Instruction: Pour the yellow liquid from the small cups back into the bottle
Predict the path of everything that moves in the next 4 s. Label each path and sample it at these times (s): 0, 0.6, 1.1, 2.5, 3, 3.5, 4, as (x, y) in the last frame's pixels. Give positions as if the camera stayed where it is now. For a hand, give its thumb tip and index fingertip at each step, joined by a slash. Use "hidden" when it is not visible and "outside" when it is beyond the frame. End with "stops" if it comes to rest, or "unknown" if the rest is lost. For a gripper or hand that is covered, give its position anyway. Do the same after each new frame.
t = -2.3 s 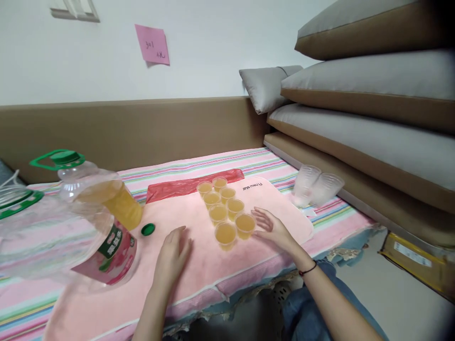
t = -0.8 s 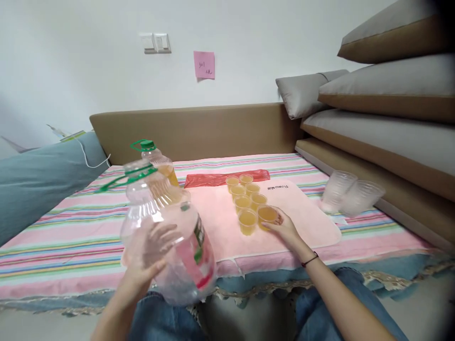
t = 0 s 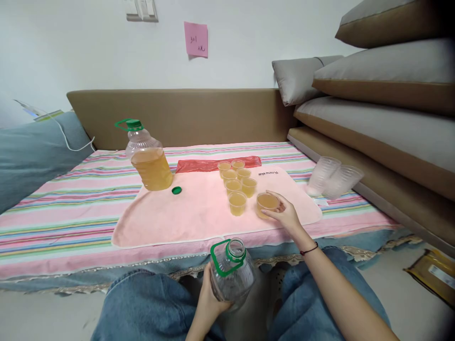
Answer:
small clear plastic cup: (267, 206) (270, 233) (264, 249) (264, 250) (263, 251) stops
right hand: (261, 210)/(264, 192) (263, 244)/(264, 215) (257, 265)/(258, 231) (260, 266)/(258, 231) (261, 265)/(255, 231) (262, 261)/(252, 231) (262, 259)/(249, 232)

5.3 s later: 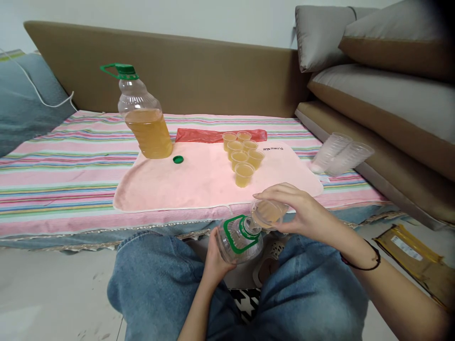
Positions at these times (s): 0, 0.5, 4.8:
small clear plastic cup: (269, 212) (266, 213) (352, 150)
right hand: (270, 219)/(254, 199) (271, 217)/(250, 203) (343, 148)/(338, 150)

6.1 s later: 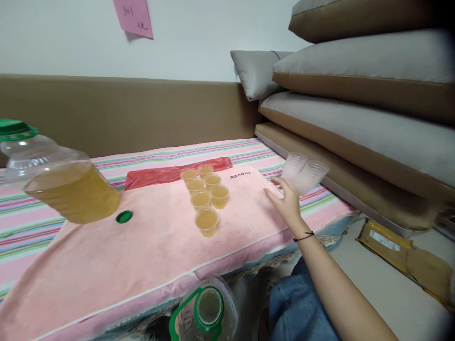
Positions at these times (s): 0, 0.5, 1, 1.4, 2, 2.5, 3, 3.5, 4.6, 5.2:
large clear bottle with green handle, uncapped: hidden hidden hidden (210, 326) (216, 316) stops
small clear plastic cup: (220, 196) (220, 198) (222, 199) (231, 202) (244, 251) (240, 277) (238, 282) (238, 282) (237, 284) (234, 284)
right hand: (264, 190)/(267, 180) (213, 206)/(220, 188) (214, 204)/(222, 189) (223, 207)/(230, 189) (235, 273)/(237, 231) (230, 307)/(230, 257) (231, 312)/(229, 263) (231, 313)/(227, 263) (234, 310)/(223, 267) (237, 301)/(219, 269)

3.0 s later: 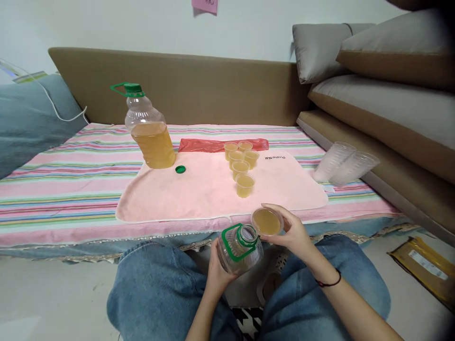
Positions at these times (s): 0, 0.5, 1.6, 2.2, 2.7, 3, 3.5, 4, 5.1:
right hand: (260, 235)/(262, 208) (260, 236)/(261, 207) (264, 233)/(259, 206) (267, 228)/(257, 206) (268, 227)/(254, 205) (265, 226)/(253, 206) (262, 222)/(250, 207) (262, 220)/(246, 210) (265, 236)/(248, 240)

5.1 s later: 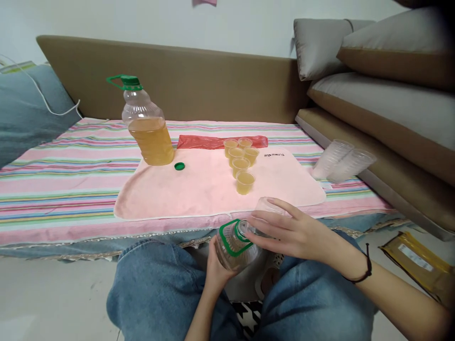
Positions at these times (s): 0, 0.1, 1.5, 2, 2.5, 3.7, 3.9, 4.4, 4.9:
small clear plastic cup: (267, 217) (279, 210) (357, 156) (356, 157) hidden hidden hidden hidden hidden
small clear plastic cup: (245, 183) (245, 183) (245, 183) (245, 183) (245, 183) (247, 183) (253, 188) (273, 208) (268, 218)
right hand: (267, 232)/(250, 236) (278, 220)/(262, 218) (332, 158)/(354, 151) (332, 162)/(332, 160) (267, 179)/(271, 165) (239, 188)/(246, 175) (244, 194)/(251, 177) (261, 219)/(266, 193) (258, 233)/(259, 202)

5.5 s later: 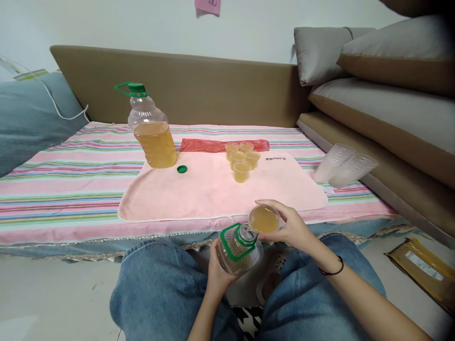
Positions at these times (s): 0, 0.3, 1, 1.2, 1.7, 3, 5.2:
small clear plastic cup: (264, 220) (264, 220) (264, 219) (263, 218) (263, 218) (258, 222) (357, 162)
right hand: (257, 236)/(255, 204) (257, 234)/(255, 204) (257, 228)/(252, 201) (258, 228)/(252, 203) (259, 225)/(250, 203) (256, 241)/(239, 250) (341, 163)/(337, 164)

